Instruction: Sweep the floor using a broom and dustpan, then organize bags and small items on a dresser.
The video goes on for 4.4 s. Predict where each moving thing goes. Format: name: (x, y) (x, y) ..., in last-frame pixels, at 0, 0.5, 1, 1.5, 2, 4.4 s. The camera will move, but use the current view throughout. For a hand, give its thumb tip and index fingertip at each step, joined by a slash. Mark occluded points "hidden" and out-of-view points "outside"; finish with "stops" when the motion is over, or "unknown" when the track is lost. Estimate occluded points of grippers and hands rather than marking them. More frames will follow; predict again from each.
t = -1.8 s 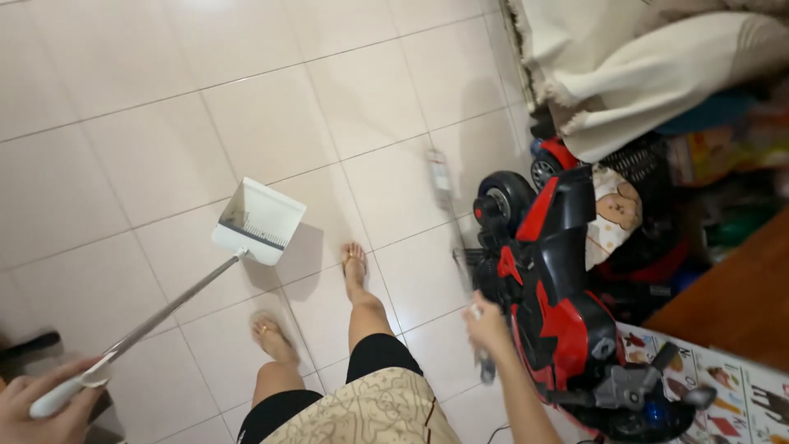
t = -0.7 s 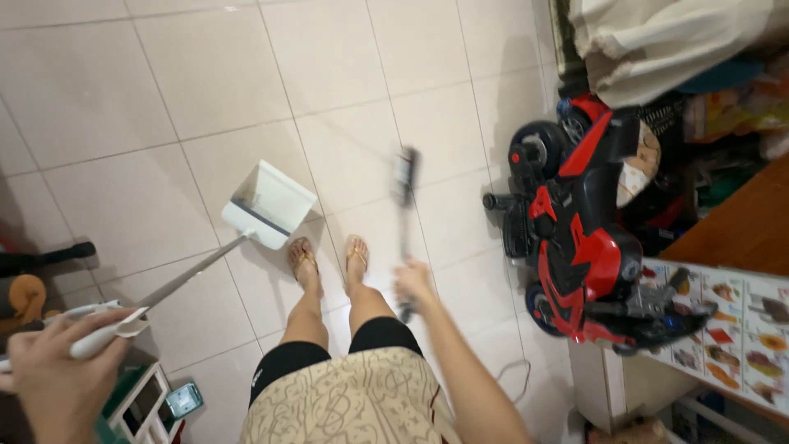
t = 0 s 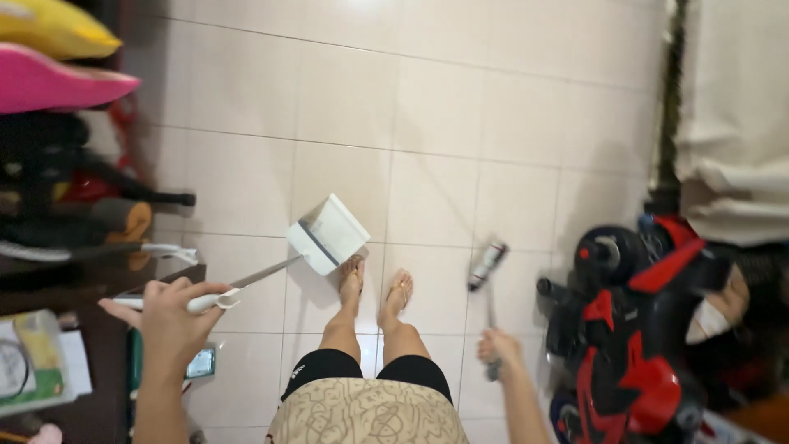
long-handled broom with black bristles: (489, 296) (307, 177) (194, 180) (273, 188) (192, 248) (357, 238)
white long-handled dustpan: (324, 239) (267, 240) (230, 225) (213, 232) (168, 282) hidden
left hand: (225, 308)/(227, 298) (188, 341)/(182, 326) (194, 369)/(184, 350) (170, 372)/(161, 353) (156, 406)/(149, 392) unknown
right hand: (484, 329)/(483, 331) (356, 271)/(361, 253) (249, 215)/(246, 207) (345, 217)/(332, 197) (275, 241)/(267, 234) (409, 278)/(401, 265)

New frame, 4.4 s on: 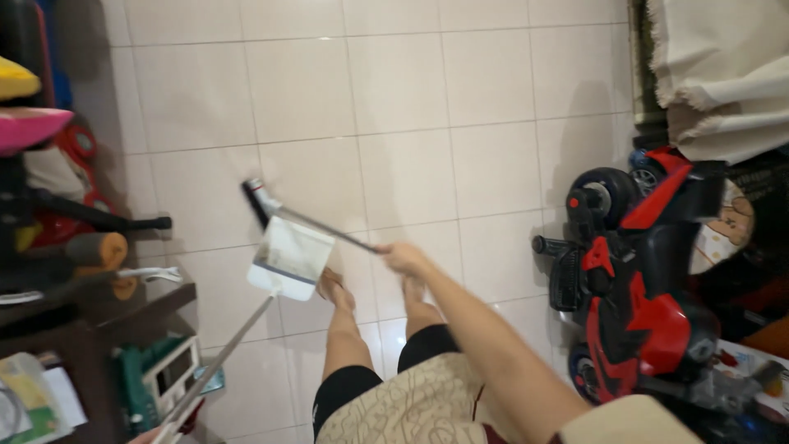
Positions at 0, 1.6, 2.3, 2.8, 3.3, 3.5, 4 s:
long-handled broom with black bristles: (323, 228) (518, 195) (550, 163) (677, 133) (566, 78) (520, 116) (521, 80)
white long-handled dustpan: hidden (411, 145) (427, 119) (459, 103) (470, 76) (456, 82) (429, 83)
right hand: (384, 260)/(376, 247) (500, 236)/(503, 229) (535, 198)/(541, 195) (659, 164)/(660, 165) (579, 133)/(577, 116) (581, 161)/(565, 143) (565, 131)/(562, 123)

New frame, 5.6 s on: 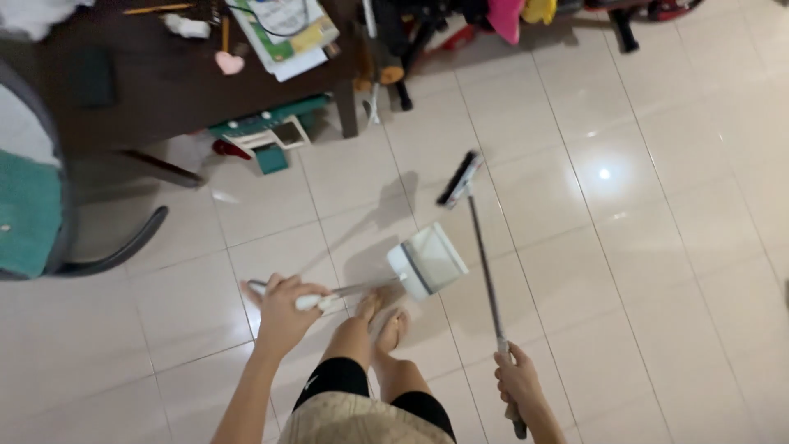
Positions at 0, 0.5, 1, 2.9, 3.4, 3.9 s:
long-handled broom with black bristles: (486, 271) (280, 249) (186, 216) (368, 248) (381, 250) (413, 298)
white long-handled dustpan: (422, 264) (241, 241) (120, 217) hidden hidden hidden
left hand: (325, 306)/(327, 293) (133, 305)/(138, 292) outside/(1, 272) unknown
right hand: (493, 351)/(496, 341) (318, 317)/(320, 295) (213, 280)/(216, 266) (336, 316)/(348, 304) (365, 311)/(370, 299) (378, 380)/(394, 365)

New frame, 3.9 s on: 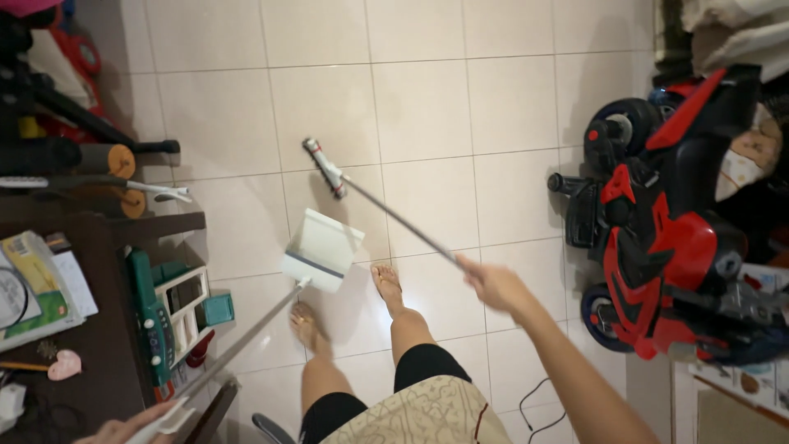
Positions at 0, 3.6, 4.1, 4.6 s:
long-handled broom with black bristles: (397, 218) (502, 262) (565, 227) (460, 217)
right hand: (468, 277)/(459, 255) (483, 305)/(497, 290) (549, 273)/(563, 256) (482, 285)/(488, 261)

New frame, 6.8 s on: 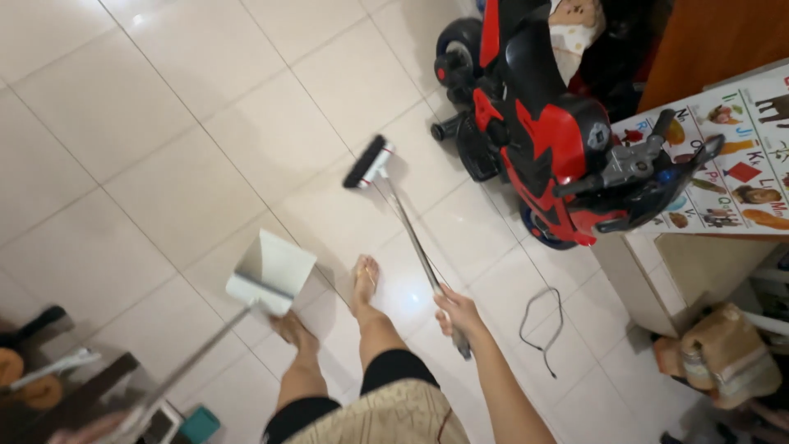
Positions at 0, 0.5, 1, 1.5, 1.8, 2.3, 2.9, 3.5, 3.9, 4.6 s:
long-handled broom with black bristles: (411, 234) (479, 199) (361, 316) (342, 340) (378, 325) (309, 377) (448, 229) (409, 236) (446, 178) (399, 167)
white long-handled dustpan: hidden (289, 256) (252, 299) (217, 354) (204, 377) (173, 412) (237, 329) (279, 237) (284, 228) (285, 203)
right hand: (432, 295)/(435, 283) (501, 266)/(507, 243) (418, 360)/(411, 329) (391, 386)/(381, 358) (420, 389)/(418, 353) (371, 431)/(364, 393) (461, 276)/(470, 253) (436, 293)/(430, 263) (469, 235)/(468, 207) (440, 224)/(436, 198)

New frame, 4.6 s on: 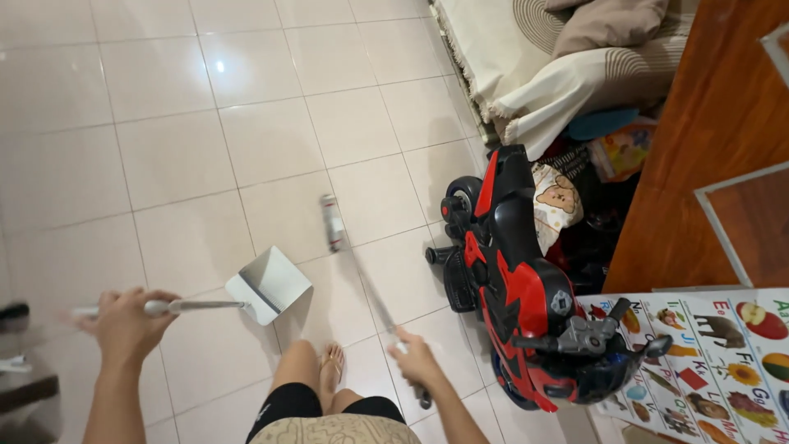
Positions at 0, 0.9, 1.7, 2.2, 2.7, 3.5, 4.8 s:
long-handled broom with black bristles: (369, 287) (457, 137) (450, 117) (431, 114) (463, 103) (476, 110) outside
white long-handled dustpan: (264, 289) (350, 97) (384, 54) (378, 47) (367, 41) outside outside
left hand: (179, 315)/(177, 306) (294, 108)/(293, 104) (353, 48)/(355, 46) (349, 46)/(352, 41) (340, 44)/(346, 38) outside outside
right hand: (387, 349)/(393, 324) (461, 187)/(471, 177) (484, 148)/(483, 147) (446, 147)/(450, 137) (464, 133)/(470, 133) (471, 134)/(473, 137) outside

